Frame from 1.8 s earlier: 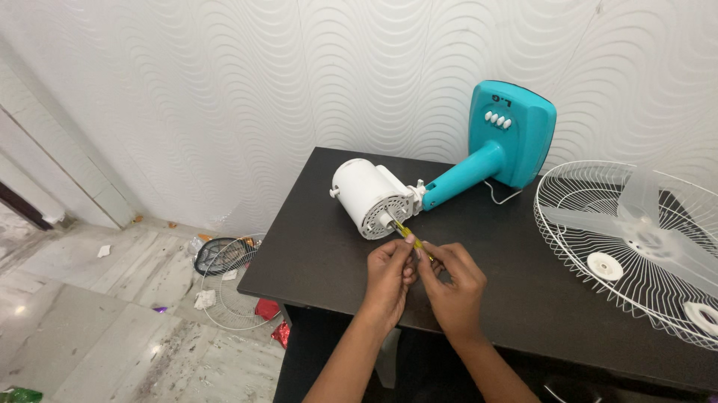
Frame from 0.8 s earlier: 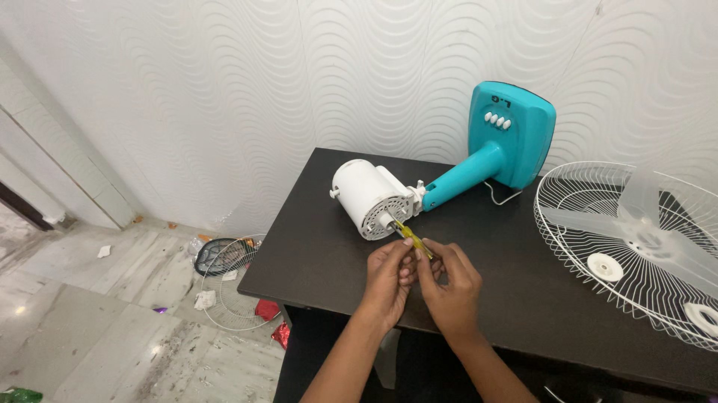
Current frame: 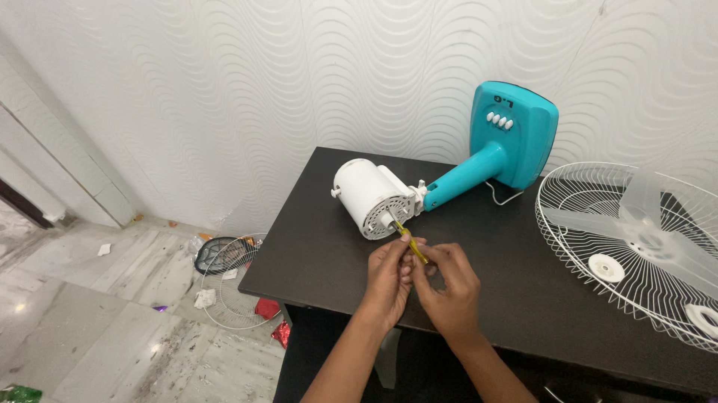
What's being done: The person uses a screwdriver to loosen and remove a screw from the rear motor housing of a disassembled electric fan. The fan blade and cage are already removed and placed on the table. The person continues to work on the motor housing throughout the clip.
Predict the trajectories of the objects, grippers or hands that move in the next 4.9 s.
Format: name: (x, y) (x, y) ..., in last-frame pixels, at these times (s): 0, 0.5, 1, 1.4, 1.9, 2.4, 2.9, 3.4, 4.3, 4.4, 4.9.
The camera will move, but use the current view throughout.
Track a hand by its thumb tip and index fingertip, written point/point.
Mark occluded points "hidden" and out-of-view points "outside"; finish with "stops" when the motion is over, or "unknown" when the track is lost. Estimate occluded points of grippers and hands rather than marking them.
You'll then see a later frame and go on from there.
yellow-handled screwdriver: (407, 236) (407, 237) (406, 237) (409, 236) (408, 236) (406, 238) (414, 235) (343, 209) (355, 215) stops
left hand: (405, 235)/(421, 242) (405, 238)/(423, 240) (406, 236)/(420, 239) (408, 235)/(420, 244) (404, 237)/(423, 238) (405, 237)/(422, 239) (416, 238)/(422, 243) (360, 212)/(355, 225) (371, 222)/(355, 232) stops
right hand: (416, 262)/(422, 248) (415, 259)/(421, 246) (411, 265)/(420, 244) (418, 261)/(417, 248) (416, 261)/(418, 247) (411, 259)/(418, 249) (419, 258)/(422, 237) (404, 231)/(408, 221) (385, 211)/(392, 206) stops

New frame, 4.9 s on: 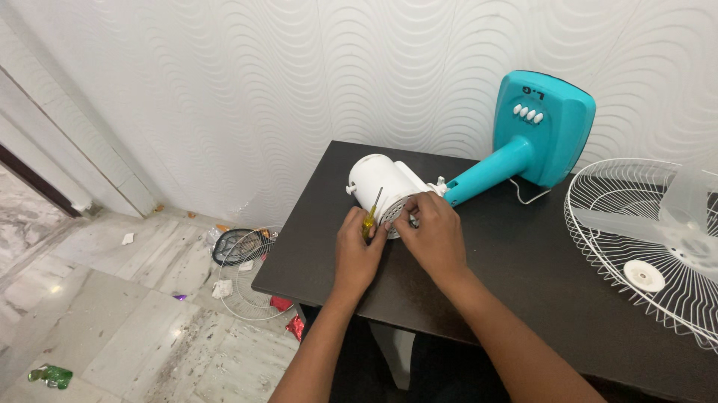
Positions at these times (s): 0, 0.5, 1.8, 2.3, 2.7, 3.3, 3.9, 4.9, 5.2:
yellow-handled screwdriver: (371, 216) (370, 225) (442, 196) (425, 177) (418, 173) (434, 215) (422, 215) (478, 254) (537, 261)
small metal screw: hidden hidden hidden hidden hidden hidden hidden (462, 248) (515, 252)
left hand: (387, 224)/(372, 235) (364, 217)/(389, 214) (384, 229)/(388, 197) (384, 227)/(387, 196) (384, 227)/(387, 197) (385, 229)/(388, 200) (385, 228)/(389, 200) (428, 264)/(443, 242) (440, 261)/(449, 242)
right hand: (401, 213)/(411, 208) (380, 258)/(395, 218) (451, 191)/(454, 186) (423, 165)/(429, 155) (413, 155)/(418, 150) (408, 219)/(422, 206) (405, 213)/(414, 210) (460, 256)/(470, 252) (515, 257)/(510, 248)

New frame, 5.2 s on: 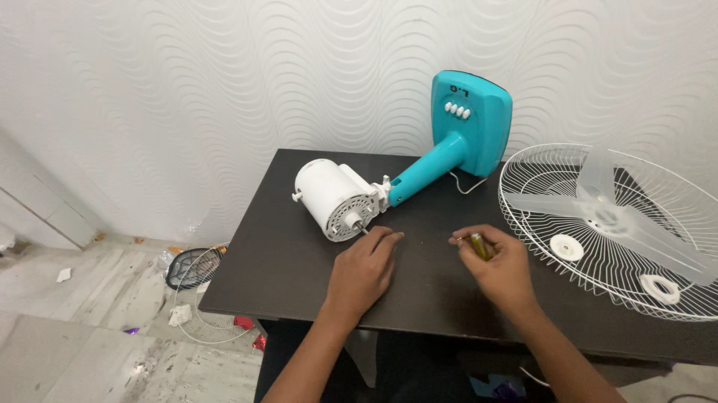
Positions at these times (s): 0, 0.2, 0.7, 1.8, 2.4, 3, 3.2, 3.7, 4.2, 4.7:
yellow-handled screwdriver: (480, 245) (549, 228) (521, 294) (568, 311) (514, 282) (550, 240) (589, 217) (556, 221) (539, 227) (545, 224)
small metal screw: (460, 238) (499, 236) hidden hidden hidden hidden hidden hidden hidden hidden
left hand: (391, 254)/(398, 235) (398, 256)/(405, 238) (473, 314)/(477, 287) (475, 314)/(476, 290) (500, 280)/(500, 269) (493, 270)/(495, 260) stops
right hand: (461, 243)/(456, 235) (523, 224)/(520, 216) (518, 300)/(516, 281) (587, 320)/(586, 313) (530, 289)/(524, 281) (532, 240)/(530, 226) (560, 219)/(560, 215) (542, 229)/(542, 224) (551, 234)/(538, 225) (553, 233)/(541, 221)

